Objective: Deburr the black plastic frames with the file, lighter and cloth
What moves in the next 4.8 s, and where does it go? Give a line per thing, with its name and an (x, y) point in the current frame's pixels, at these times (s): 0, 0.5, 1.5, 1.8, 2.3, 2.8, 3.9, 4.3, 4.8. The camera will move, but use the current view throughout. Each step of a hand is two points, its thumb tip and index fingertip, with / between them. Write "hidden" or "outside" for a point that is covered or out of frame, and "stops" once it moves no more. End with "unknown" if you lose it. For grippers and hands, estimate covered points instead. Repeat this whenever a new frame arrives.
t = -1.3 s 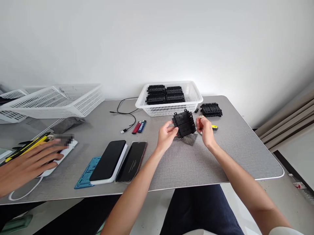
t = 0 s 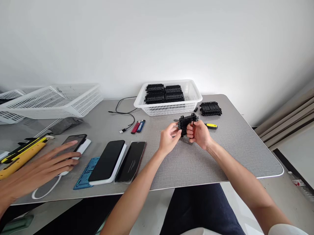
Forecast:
black plastic frame: (187, 123) (176, 118) (179, 122) (180, 122) (186, 118) (181, 115) (190, 120) (183, 117) (185, 118)
orange lighter: (193, 130) (201, 121) (201, 121) (200, 121) (207, 120) (195, 127) (188, 137) (194, 130) (194, 131)
left hand: (183, 131)/(181, 125) (175, 125)/(169, 122) (169, 123)/(166, 121) (172, 124)/(167, 119) (179, 126)/(179, 122) (176, 126)/(174, 122) (182, 130)/(181, 125) (178, 126)/(175, 123) (179, 128)/(177, 123)
right hand: (193, 123)/(193, 129) (190, 121)/(195, 121) (194, 117)/(193, 120) (191, 123)/(191, 116) (197, 118)/(197, 112) (195, 122)/(194, 128) (185, 130)/(186, 136) (193, 123)/(193, 129) (193, 125)/(194, 129)

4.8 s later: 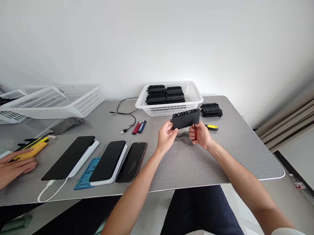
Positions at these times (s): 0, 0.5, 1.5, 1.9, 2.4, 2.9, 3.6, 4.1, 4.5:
black plastic frame: (186, 119) (174, 114) (176, 115) (183, 126) (180, 123) (175, 121) (177, 122) (182, 124) (183, 124)
orange lighter: (195, 132) (199, 123) (188, 128) (190, 129) (193, 130) stops
metal file with black and yellow handle: (204, 126) (204, 126) (204, 126) (204, 126) (204, 126) (198, 125) (200, 111) (188, 128) (188, 127)
left hand: (180, 129)/(178, 124) (173, 124)/(168, 122) (171, 124)/(167, 120) (173, 127)/(176, 129) (171, 124)/(171, 123) (169, 124)/(167, 124) (170, 126)/(167, 125) (175, 127)/(170, 127) (174, 127)/(168, 127)
right hand: (194, 126)/(194, 131) (199, 115)/(200, 120) (189, 128)/(187, 129) (191, 122)/(190, 119) (198, 119)/(195, 119) (203, 125)/(200, 125) (202, 116)/(203, 124) (188, 128)/(198, 132) (190, 127)/(201, 130)

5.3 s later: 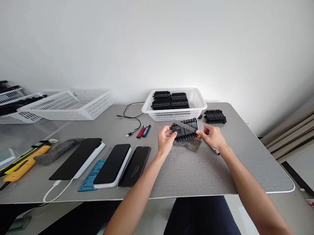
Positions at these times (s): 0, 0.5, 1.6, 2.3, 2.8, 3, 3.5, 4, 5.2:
black plastic frame: (185, 130) (185, 130) (183, 130) (191, 135) (188, 141) (183, 134) (186, 140) (181, 135) (178, 134)
metal file with black and yellow handle: (196, 131) (197, 130) (202, 125) (204, 121) (200, 123) (201, 125) (200, 125) (185, 137) (190, 132)
left hand: (178, 133)/(173, 132) (177, 132)/(172, 132) (176, 132)/(171, 132) (184, 136)/(178, 135) (185, 135)/(183, 134) (178, 130)/(176, 131) (186, 137)/(183, 134) (181, 134)/(179, 133) (178, 132)/(175, 129)
right hand: (196, 131)/(207, 137) (198, 130)/(208, 135) (202, 126)/(212, 133) (197, 128)/(203, 130) (196, 129)/(199, 134) (196, 128)/(198, 133) (194, 131)/(196, 131) (187, 138)/(191, 148) (193, 134)/(196, 142)

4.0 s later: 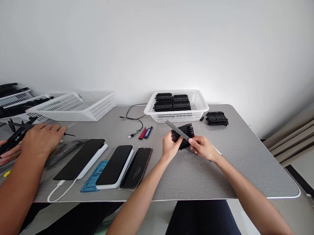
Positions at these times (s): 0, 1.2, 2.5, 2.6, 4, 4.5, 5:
metal file with black and yellow handle: (187, 138) (192, 134) (196, 133) (199, 131) (198, 131) (203, 128) (193, 139)
left hand: (183, 136)/(181, 135) (180, 134)/(177, 131) (178, 132)/(174, 131) (178, 132)/(175, 131) (182, 134)/(180, 131) (182, 134)/(180, 131) (183, 135)/(180, 134)
right hand: (189, 140)/(193, 150) (195, 135)/(198, 144) (190, 137)/(196, 142) (192, 136)/(197, 140) (201, 130)/(203, 127) (204, 127)/(205, 126) (193, 136)/(200, 124)

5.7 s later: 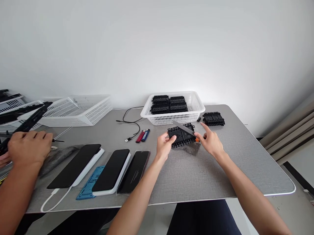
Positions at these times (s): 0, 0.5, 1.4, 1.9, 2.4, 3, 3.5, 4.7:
black plastic frame: (182, 135) (181, 133) (181, 139) (180, 139) (180, 139) (179, 138) (180, 139) (183, 128)
metal file with black and yellow handle: (194, 134) (197, 128) (190, 134) (189, 137) (190, 135) (190, 135) (196, 133) (203, 124)
left hand: (179, 135)/(176, 132) (179, 136)/(173, 134) (181, 138)/(178, 134) (181, 138)/(178, 133) (179, 138)/(176, 133) (179, 137)/(175, 132) (179, 137)/(175, 138) (178, 135)/(176, 127)
right hand: (195, 133)/(201, 123) (196, 131)/(195, 132) (191, 135)/(196, 143) (190, 139)/(194, 147) (192, 137)/(195, 145) (192, 137)/(195, 145) (194, 131)/(190, 137) (205, 127)/(204, 135)

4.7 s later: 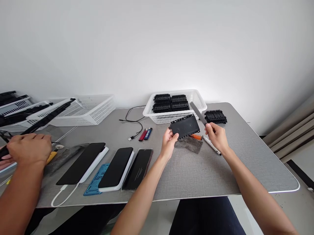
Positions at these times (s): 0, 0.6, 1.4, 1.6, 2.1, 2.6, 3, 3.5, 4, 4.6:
black plastic frame: (185, 127) (186, 127) (184, 126) (185, 127) (180, 128) (180, 130) (179, 131) (177, 130) (187, 127) (189, 132)
metal file with black and yellow handle: (205, 122) (198, 137) (202, 134) (201, 135) (205, 129) (205, 133) (205, 133) (209, 131) (198, 132) (206, 129)
white marker pen: (211, 145) (211, 145) (211, 145) (211, 145) (211, 145) (211, 145) (211, 145) (211, 145) (203, 152) (208, 153)
left hand: (180, 133)/(178, 126) (183, 135)/(179, 125) (181, 134)/(177, 125) (181, 135)/(178, 125) (175, 130)/(173, 126) (174, 130)/(174, 127) (172, 130)/(172, 126) (171, 129)/(171, 126) (189, 140)/(185, 129) (187, 139)/(184, 130)
right hand: (207, 125)/(206, 133) (196, 135)/(201, 143) (199, 133)/(204, 140) (197, 133)/(203, 140) (203, 128)/(213, 137) (201, 131)/(212, 139) (201, 131)/(211, 138) (205, 129)/(215, 137) (192, 139)/(188, 130) (199, 135)/(204, 141)

